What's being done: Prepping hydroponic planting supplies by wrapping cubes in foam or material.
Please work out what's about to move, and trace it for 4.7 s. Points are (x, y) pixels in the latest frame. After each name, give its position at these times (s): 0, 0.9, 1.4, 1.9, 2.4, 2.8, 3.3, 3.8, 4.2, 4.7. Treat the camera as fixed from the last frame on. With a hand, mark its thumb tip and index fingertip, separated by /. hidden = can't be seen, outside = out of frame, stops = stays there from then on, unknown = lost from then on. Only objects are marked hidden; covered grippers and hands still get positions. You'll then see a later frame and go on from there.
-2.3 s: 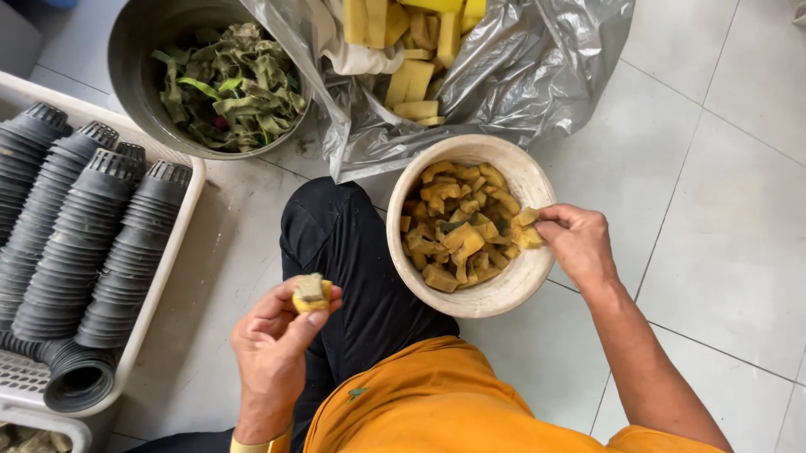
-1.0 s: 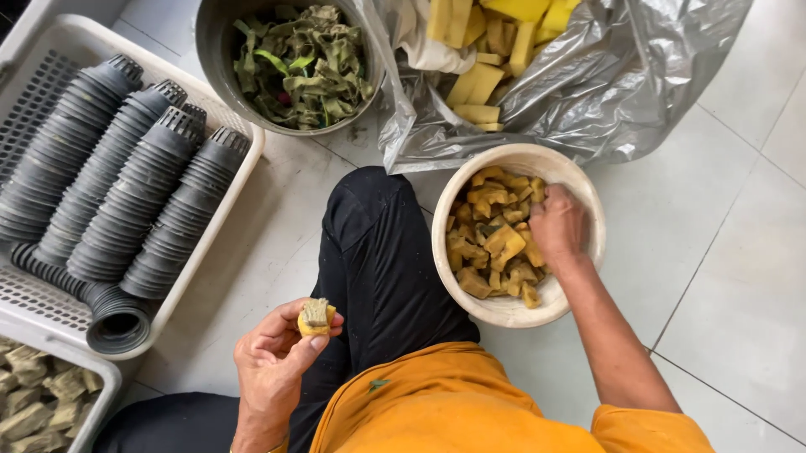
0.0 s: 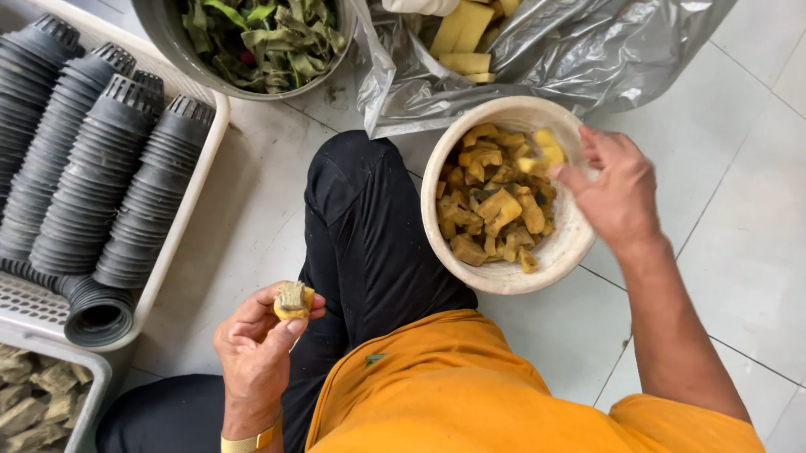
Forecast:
rockwool cube with yellow foam wrap: (292, 299) (295, 303) (290, 307) (292, 303) (322, 280) (329, 266) (309, 285) (300, 290) (276, 321) (231, 356)
long yellow foam strip: hidden hidden hidden hidden (504, 201) (431, 221) (363, 231) (337, 252) (306, 294) (232, 333)
left hand: (299, 318)/(298, 286) (302, 322)/(302, 291) (296, 326)/(297, 294) (295, 320)/(296, 291) (324, 299)/(330, 270) (329, 287)/(345, 251) (319, 313)/(319, 272) (311, 317)/(304, 273) (284, 341)/(269, 304) (242, 377)/(217, 345)
right hand: (553, 173)/(578, 133) (480, 266)/(483, 264) (561, 189)/(559, 192) (513, 216)/(506, 212) (518, 218)/(522, 202) (451, 232)/(448, 204) (375, 241)/(359, 218) (350, 264)/(339, 253) (332, 218)/(331, 222) (234, 324)/(214, 306)

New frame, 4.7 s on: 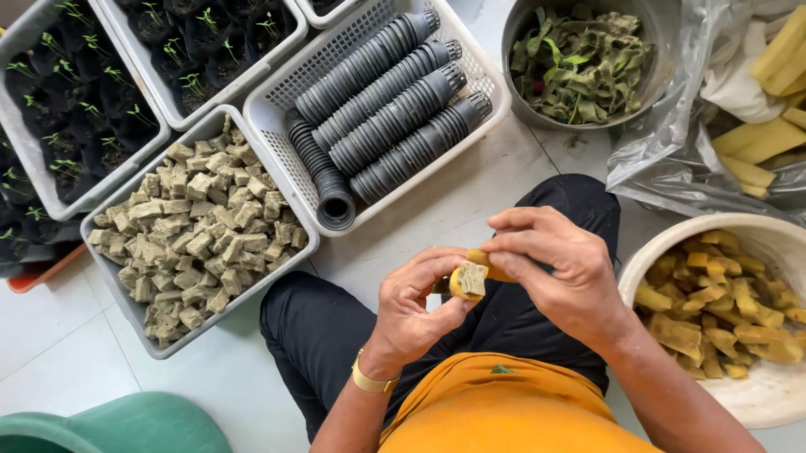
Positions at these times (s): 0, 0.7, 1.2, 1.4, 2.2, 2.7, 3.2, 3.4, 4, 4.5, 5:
rockwool cube with yellow foam wrap: (470, 279) (481, 277) (488, 273) (493, 276) (484, 275) (480, 274) (480, 254) (492, 250) (483, 257) (478, 259) (483, 264)
long yellow foam strip: (489, 264) (489, 257) (487, 254) (508, 264) (505, 281) (493, 281) (478, 264) (484, 251) (478, 266) (474, 270) (475, 274)
black plastic net pot: (335, 213) (335, 213) (335, 213) (335, 213) (335, 213) (335, 213) (335, 213) (335, 213) (335, 213) (335, 213) (350, 220)
left hand: (463, 299)/(470, 266) (483, 300)/(486, 263) (492, 295)/(490, 263) (494, 295)/(490, 260) (483, 298)/(486, 268) (485, 295)/(478, 270) (478, 269)/(469, 245) (476, 277)/(478, 250) (476, 276)/(471, 261) (462, 284)/(466, 265) (331, 224)/(318, 211)
right hand: (501, 259)/(498, 238) (519, 268)/(508, 253) (516, 276)/(506, 257) (509, 295)/(505, 257) (502, 287)/(502, 272) (500, 282)/(499, 269) (492, 278)/(496, 258) (494, 268)/(499, 248) (496, 272)/(497, 253) (476, 287)/(484, 256) (488, 282)/(489, 260)

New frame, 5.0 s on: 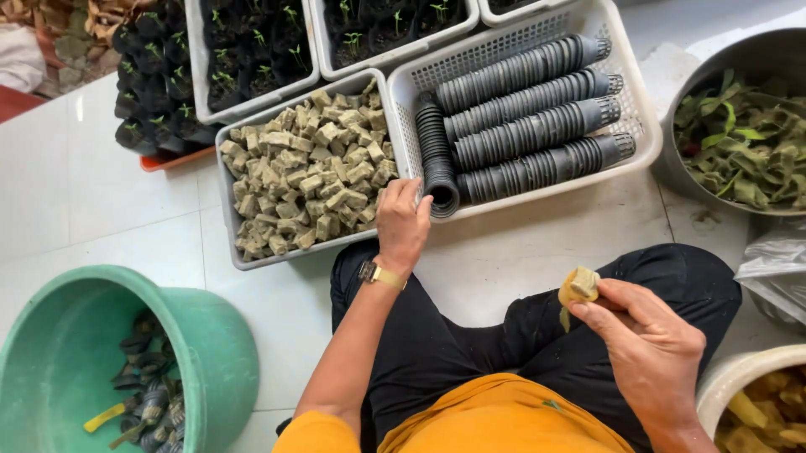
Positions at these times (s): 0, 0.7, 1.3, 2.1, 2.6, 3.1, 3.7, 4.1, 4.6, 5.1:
rockwool cube with yellow foam wrap: (582, 286) (595, 280) (609, 284) (572, 277) (617, 268) hidden hidden hidden (548, 304) (547, 296)
long yellow foam strip: (569, 292) (579, 287) (586, 284) hidden hidden hidden hidden hidden hidden hidden
black plastic net pot: (441, 199) (442, 200) (541, 284) (567, 270) (591, 275) (600, 286) (610, 290) (581, 295) (553, 306) (556, 301)
left hand: (427, 197)/(419, 180) (429, 195)/(426, 192) (522, 270)/(525, 260) (546, 268)/(552, 261) (561, 313)/(567, 263) (566, 317)/(580, 266) (545, 294)/(552, 301) (545, 306)/(546, 259) stops
right hand: (582, 305)/(590, 284) (603, 301)/(610, 273) (603, 304)/(613, 273) (576, 298)/(582, 269) (634, 288)/(620, 266) (633, 293)/(613, 272) (621, 293)/(606, 274) (594, 304)/(595, 284) (550, 326)/(559, 291) (537, 326)/(553, 287)

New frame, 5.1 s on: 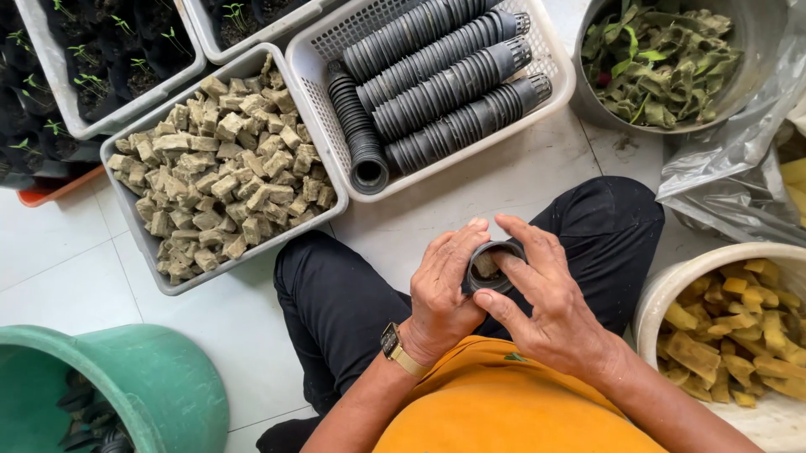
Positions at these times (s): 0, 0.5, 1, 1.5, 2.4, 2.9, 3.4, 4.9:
black plastic net pot: (496, 268) (501, 264) (516, 271) (498, 265) (501, 259) (499, 261) (516, 266) (518, 267)
left hand: (492, 269)/(480, 233) (497, 279)/(492, 235) (500, 287)/(517, 245) (496, 282)/(499, 239) (499, 272)/(498, 229) (502, 286)/(503, 237) (513, 307)/(523, 228) (478, 267)/(519, 260)
right hand: (483, 297)/(492, 254) (501, 283)/(500, 256) (514, 282)/(522, 269) (526, 294)/(521, 255) (519, 307)/(505, 268) (533, 282)/(510, 259) (539, 329)/(530, 268) (535, 310)/(529, 279)

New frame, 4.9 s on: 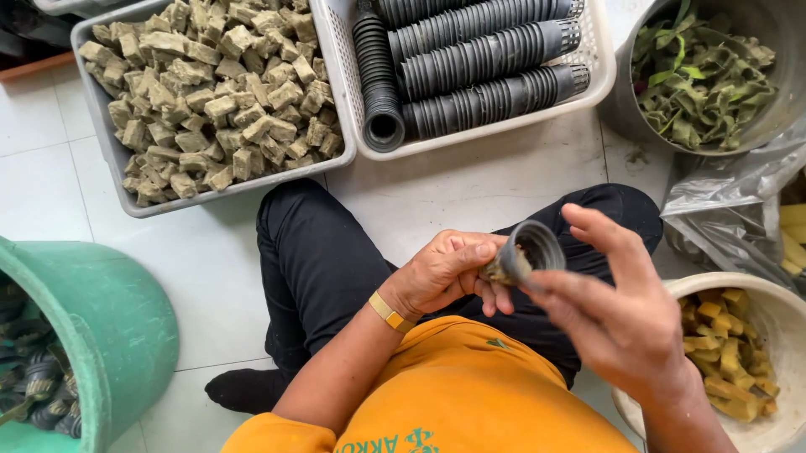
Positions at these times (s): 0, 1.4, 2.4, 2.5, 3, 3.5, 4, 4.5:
rockwool cube with yellow foam wrap: hidden (535, 250) (439, 264) (431, 265) hidden hidden hidden hidden
black plastic net pot: (526, 255) (541, 254) (478, 272) (437, 265) hidden hidden hidden hidden
short stack of black net pots: (377, 72) (377, 72) (377, 72) (377, 72) (377, 72) (377, 72) (377, 72) (382, 92)
left hand: (487, 248)/(528, 249) (516, 273)/(515, 205) (449, 279)/(453, 248) (415, 277)/(411, 244) outside (422, 215)/(418, 199) (403, 166)/(432, 147) (376, 146)/(370, 118)
right hand: (539, 301)/(542, 268) (537, 273)/(560, 250) (498, 297)/(490, 281) (478, 301)/(477, 289) (491, 236)/(491, 227) (540, 220)/(556, 199) (458, 147)/(479, 106) (378, 21)/(368, 19)

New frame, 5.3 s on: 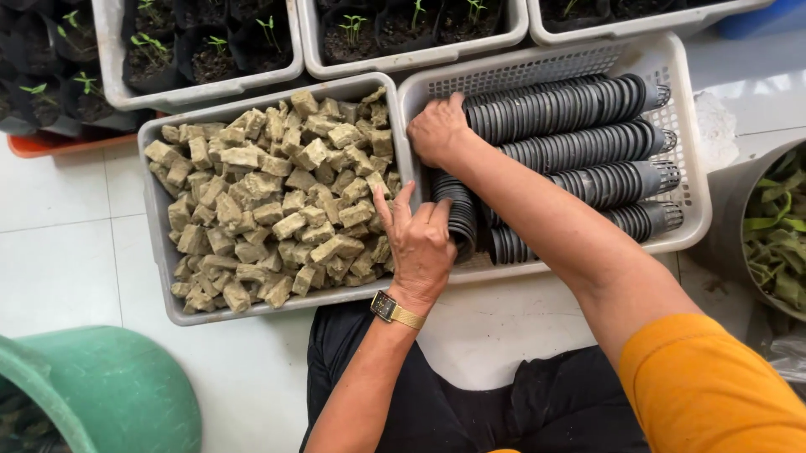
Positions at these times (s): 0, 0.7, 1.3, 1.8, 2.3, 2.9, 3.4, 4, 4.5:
short stack of black net pots: (453, 205) (452, 234) (450, 220) (443, 212) stops
left hand: (438, 216)/(446, 198) (449, 259)/(450, 226) (445, 269)/(454, 231) (445, 274)/(448, 221) (555, 353)/(554, 312) (519, 362)/(529, 346) (493, 359)/(500, 340) stops
right hand: (427, 141)/(425, 131) (424, 176)/(440, 171) (517, 225)/(519, 196) (601, 322)/(607, 301) (704, 410)/(772, 374) outside (745, 195)/(739, 192) outside outside

